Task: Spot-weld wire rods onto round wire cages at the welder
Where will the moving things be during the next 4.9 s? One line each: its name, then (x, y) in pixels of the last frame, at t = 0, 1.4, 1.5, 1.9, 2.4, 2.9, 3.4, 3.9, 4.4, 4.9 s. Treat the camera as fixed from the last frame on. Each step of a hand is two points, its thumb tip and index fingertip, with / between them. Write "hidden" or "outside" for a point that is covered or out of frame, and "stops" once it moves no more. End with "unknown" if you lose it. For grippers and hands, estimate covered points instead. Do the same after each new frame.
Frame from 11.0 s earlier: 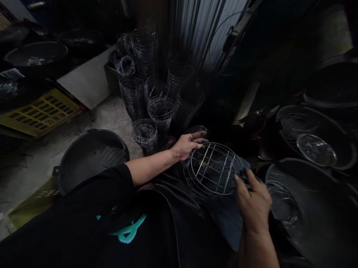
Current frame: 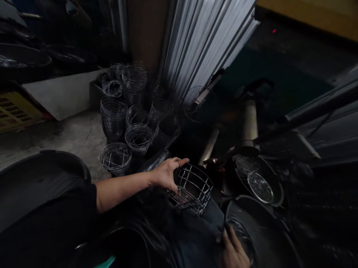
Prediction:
round wire cage: (191, 189) (198, 183) (199, 181) (206, 175) (209, 170) (210, 167) (209, 161) (206, 167) (197, 184) (208, 175)
left hand: (182, 199)/(190, 160) (192, 194)/(196, 164) (193, 194)/(197, 162) (198, 184)/(202, 155) (201, 180)/(204, 151) (201, 172)/(207, 147) (207, 165)/(207, 140) (191, 171)/(189, 149) (188, 194)/(194, 163) (199, 183)/(202, 154)

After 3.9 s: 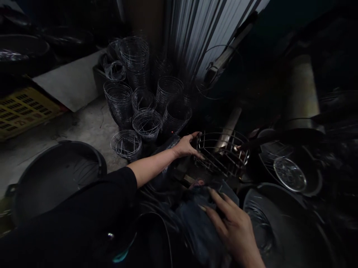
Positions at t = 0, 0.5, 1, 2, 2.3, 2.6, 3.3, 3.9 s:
round wire cage: (222, 155) (210, 175) (224, 165) (227, 159) (226, 152) (225, 149) (209, 167) (220, 170)
left hand: (203, 160)/(201, 134) (199, 185)/(207, 151) (212, 173)/(216, 140) (215, 166)/(219, 134) (219, 157)/(219, 128) (222, 154)/(219, 123) (196, 172)/(201, 140) (209, 178)/(213, 145)
right hand: (208, 207)/(206, 191) (208, 189)/(205, 179) (225, 177)/(219, 172) (227, 166)/(223, 162) (232, 156)/(228, 152) (247, 166)/(253, 159) (206, 200)/(201, 191) (219, 184)/(212, 177)

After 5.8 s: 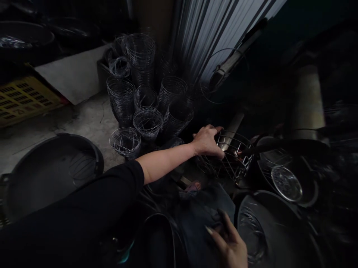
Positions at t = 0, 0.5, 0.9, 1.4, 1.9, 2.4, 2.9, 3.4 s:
round wire cage: (227, 156) (223, 155) (213, 166) (210, 176) (224, 166) (225, 159) (226, 153) (214, 165)
left hand: (222, 158)/(223, 130) (207, 163)/(204, 130) (193, 170)/(198, 138) (196, 185)/(205, 151) (207, 174)/(215, 142) (210, 165)/(217, 136) (217, 158)/(217, 128) (199, 171)/(202, 138)
right hand: (212, 224)/(216, 206) (215, 239)/(215, 227) unknown

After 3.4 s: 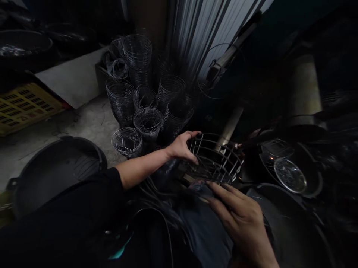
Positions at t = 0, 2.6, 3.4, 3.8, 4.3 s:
round wire cage: (216, 159) (223, 148) (208, 174) (209, 179) (218, 170)
left hand: (201, 165)/(203, 133) (207, 155)/(205, 131) (198, 185)/(208, 150) (199, 191)/(211, 155) (210, 183)/(220, 149)
right hand: (209, 192)/(205, 182) (217, 222)/(219, 206) (219, 206)/(214, 187) (205, 206)/(199, 197) (216, 186)/(210, 177)

